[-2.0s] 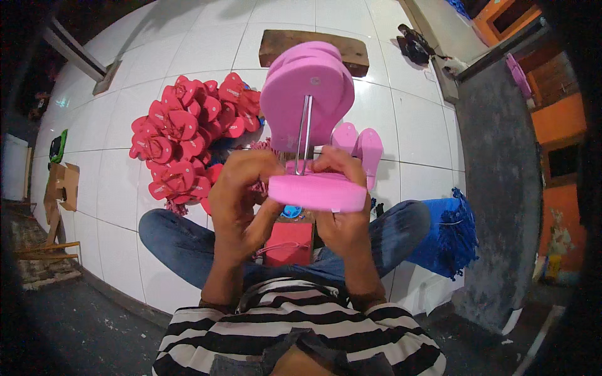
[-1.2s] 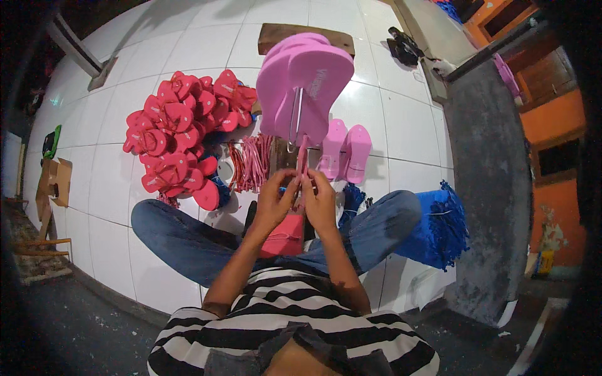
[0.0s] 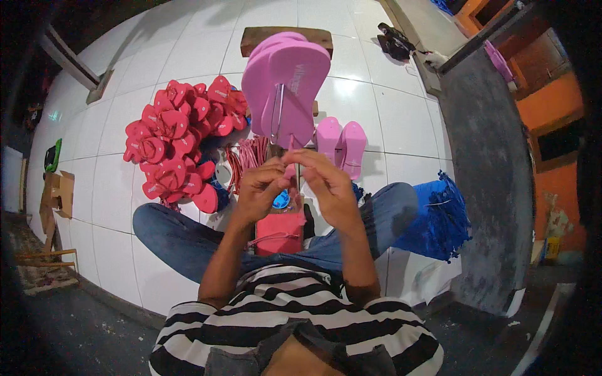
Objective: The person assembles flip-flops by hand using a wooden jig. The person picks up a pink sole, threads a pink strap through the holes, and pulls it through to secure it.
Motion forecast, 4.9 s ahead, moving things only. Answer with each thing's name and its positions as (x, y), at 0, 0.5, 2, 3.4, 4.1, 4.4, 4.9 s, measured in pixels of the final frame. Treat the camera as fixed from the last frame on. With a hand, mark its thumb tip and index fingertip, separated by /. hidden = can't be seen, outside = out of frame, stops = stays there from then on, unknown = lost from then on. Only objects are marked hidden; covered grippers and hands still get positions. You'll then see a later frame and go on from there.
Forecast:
pink flip-flop sole: (295, 91) (295, 91) (297, 135) (279, 214) (281, 192) (271, 172) (254, 167)
pink flip-flop strap: (293, 155) (282, 161) (272, 209) (268, 212) (265, 210) (262, 209) (255, 207)
left hand: (286, 179)/(291, 185) (251, 104)/(247, 86) (285, 106)/(292, 107) (271, 184)/(271, 181) (284, 205)/(274, 181) (289, 194)/(257, 167) (275, 169)/(238, 139)
right hand: (305, 173)/(295, 160) (293, 143)/(294, 134) (292, 128)/(296, 104) (273, 212)/(284, 207) (297, 192)/(302, 167) (296, 172)/(303, 156) (296, 168)/(302, 155)

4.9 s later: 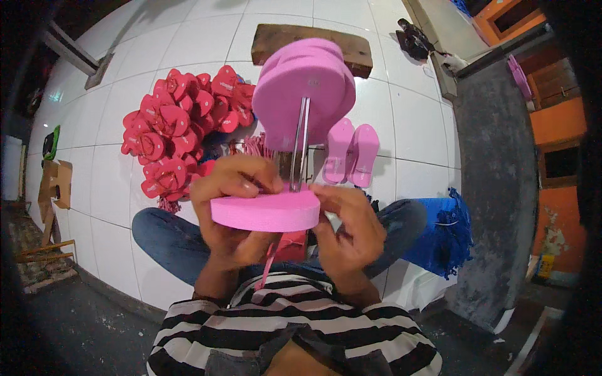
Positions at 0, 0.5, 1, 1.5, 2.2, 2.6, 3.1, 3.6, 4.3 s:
pink flip-flop sole: (266, 209) (286, 97) (288, 103) (288, 103) (291, 109) (292, 115) (290, 154) (270, 181) (304, 291)
pink flip-flop strap: (269, 261) (262, 203) (258, 159) (268, 186) (303, 315) (306, 268) hidden hidden hidden
left hand: (292, 222)/(249, 190) (308, 111)/(257, 55) (280, 217)/(284, 206) (322, 199)/(325, 190) (281, 103)/(271, 74) (286, 106)/(278, 81) (285, 141)/(276, 121) (259, 187)/(244, 169) (294, 297)/(286, 293)
right hand: (314, 206)/(323, 198) (319, 135)/(327, 131) (273, 226)/(275, 213) (343, 177)/(336, 170) (299, 173)/(293, 182) (307, 145)/(289, 146) (317, 141)/(309, 116) (297, 183)/(287, 167) (303, 272)/(314, 250)

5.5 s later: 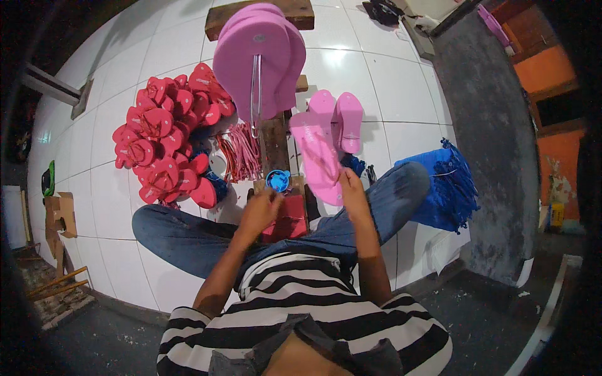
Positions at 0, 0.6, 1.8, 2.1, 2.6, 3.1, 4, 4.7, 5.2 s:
pink flip-flop sole: (317, 158) (348, 162) stops
pink flip-flop sole: (252, 64) (252, 64) (251, 68) (255, 73) (264, 131) (260, 105) (272, 160) (305, 150) (282, 156)
pink flip-flop strap: (319, 156) (331, 212) stops
pink flip-flop strap: (275, 221) (278, 186) (258, 138) (295, 153) hidden hidden (287, 234) (257, 215) (260, 186)
left hand: (278, 197)/(272, 192) (280, 195)/(281, 187) (246, 63)/(225, 38) (251, 54)/(238, 42) (256, 114)/(251, 98) (253, 103)/(246, 90) (266, 169)/(252, 150) (245, 175)/(229, 156) (262, 173)/(246, 156)
right hand: (340, 172)/(335, 170) (326, 162)/(322, 158) (280, 123)/(277, 114) (283, 105)/(285, 85) (284, 105)/(279, 92) (278, 96)/(272, 89) (282, 180)/(272, 189) (329, 152)/(311, 136) (280, 167)/(286, 139)

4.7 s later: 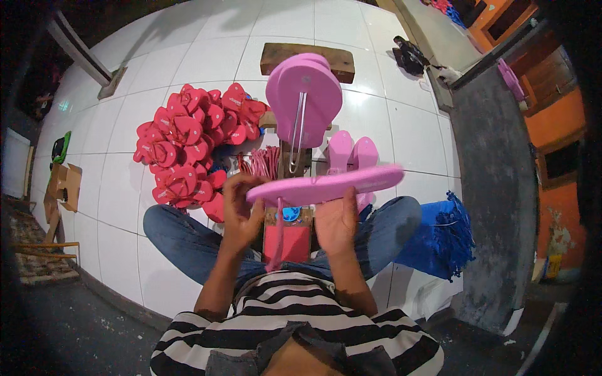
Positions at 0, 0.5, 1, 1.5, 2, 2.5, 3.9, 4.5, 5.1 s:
pink flip-flop sole: (325, 186) (307, 188) (316, 163) (319, 98) (317, 102) (317, 102) (308, 107) (306, 128) (312, 146)
pink flip-flop strap: (278, 235) (286, 212) (293, 190) (300, 170) (301, 172) (300, 166) (288, 171) (281, 187) (280, 234)
left hand: (268, 198)/(257, 179) (286, 200)/(277, 183) (293, 167)/(276, 141) (293, 103)/(274, 109) (297, 187)/(296, 178) (278, 195)/(281, 178) (311, 98)/(302, 72) (292, 136)/(287, 118) (309, 129)/(317, 137)
right hand: (345, 191)/(331, 175) (303, 198)/(313, 174) (302, 184)/(328, 142) (310, 125)/(356, 104) (298, 197)/(301, 186) (340, 192)/(342, 179) (298, 161)/(298, 157) (305, 156)/(312, 147) (314, 147)/(312, 124)

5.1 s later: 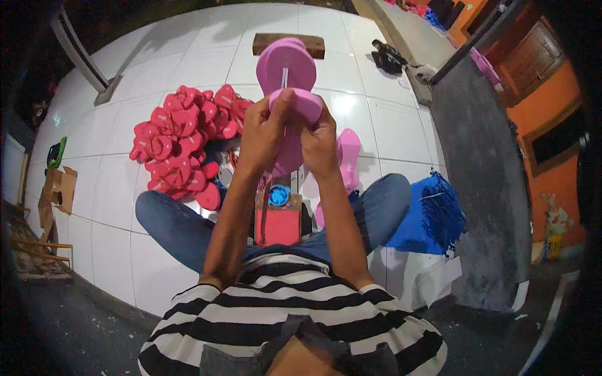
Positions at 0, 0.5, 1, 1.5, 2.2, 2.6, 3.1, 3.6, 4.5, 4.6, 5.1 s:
pink flip-flop sole: (293, 122) (288, 140) (291, 180) (295, 228) (266, 204) (270, 173) (261, 158) (259, 143) (274, 91) stops
pink flip-flop strap: (266, 197) (260, 196) (258, 214) (258, 219) (259, 223) (270, 217) hidden hidden (256, 128) (256, 115) (280, 146)
left hand: (287, 95)/(295, 107) (287, 126)/(288, 122) (298, 181)/(292, 164) (293, 213)/(300, 191) (256, 173)/(253, 167) (260, 166)/(261, 153) (274, 170)/(249, 146) (279, 135)/(246, 104) (259, 171)/(268, 165) (264, 185)/(269, 174) (282, 148)/(277, 137)
right hand: (294, 119)/(291, 99) (281, 147)/(285, 119) (282, 177)/(287, 150) (288, 200)/(291, 169) (266, 206)/(272, 204) (289, 179)/(292, 167) (287, 159)/(291, 151) (287, 149)/(294, 139) (256, 202)/(252, 195) (277, 202)/(270, 199) (306, 131)/(298, 128)

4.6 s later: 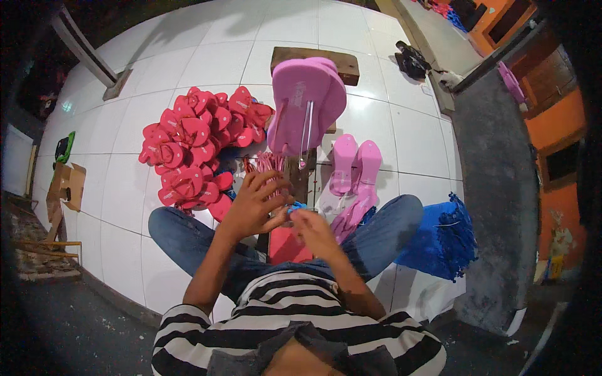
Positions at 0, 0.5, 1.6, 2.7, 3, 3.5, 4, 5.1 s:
pink flip-flop sole: (354, 213) (354, 213) (354, 213) (354, 213) (354, 213) (354, 213) (358, 205) (303, 208)
pink flip-flop sole: (296, 105) (296, 105) (297, 105) (287, 261) (295, 265) (279, 214) (290, 196) (251, 187)
pink flip-flop strap: (351, 216) hidden hidden hidden hidden hidden hidden (307, 213)
pink flip-flop strap: (277, 132) (303, 175) (301, 156) hidden hidden (287, 219) (293, 186) (249, 184)
left hand: (283, 208)/(289, 198) (306, 177)/(301, 164) (299, 98)/(289, 84) (288, 287)/(288, 280) (299, 293)/(302, 286) (267, 204)/(257, 195) (283, 229)/(277, 212) (267, 212)/(265, 203)
right hand: (295, 220)/(287, 216) (333, 161)/(324, 154) (309, 145)/(301, 157) (314, 265)/(322, 244) (307, 266)/(321, 249) (320, 203)/(329, 190) (332, 213)/(361, 202) (308, 247)/(332, 218)

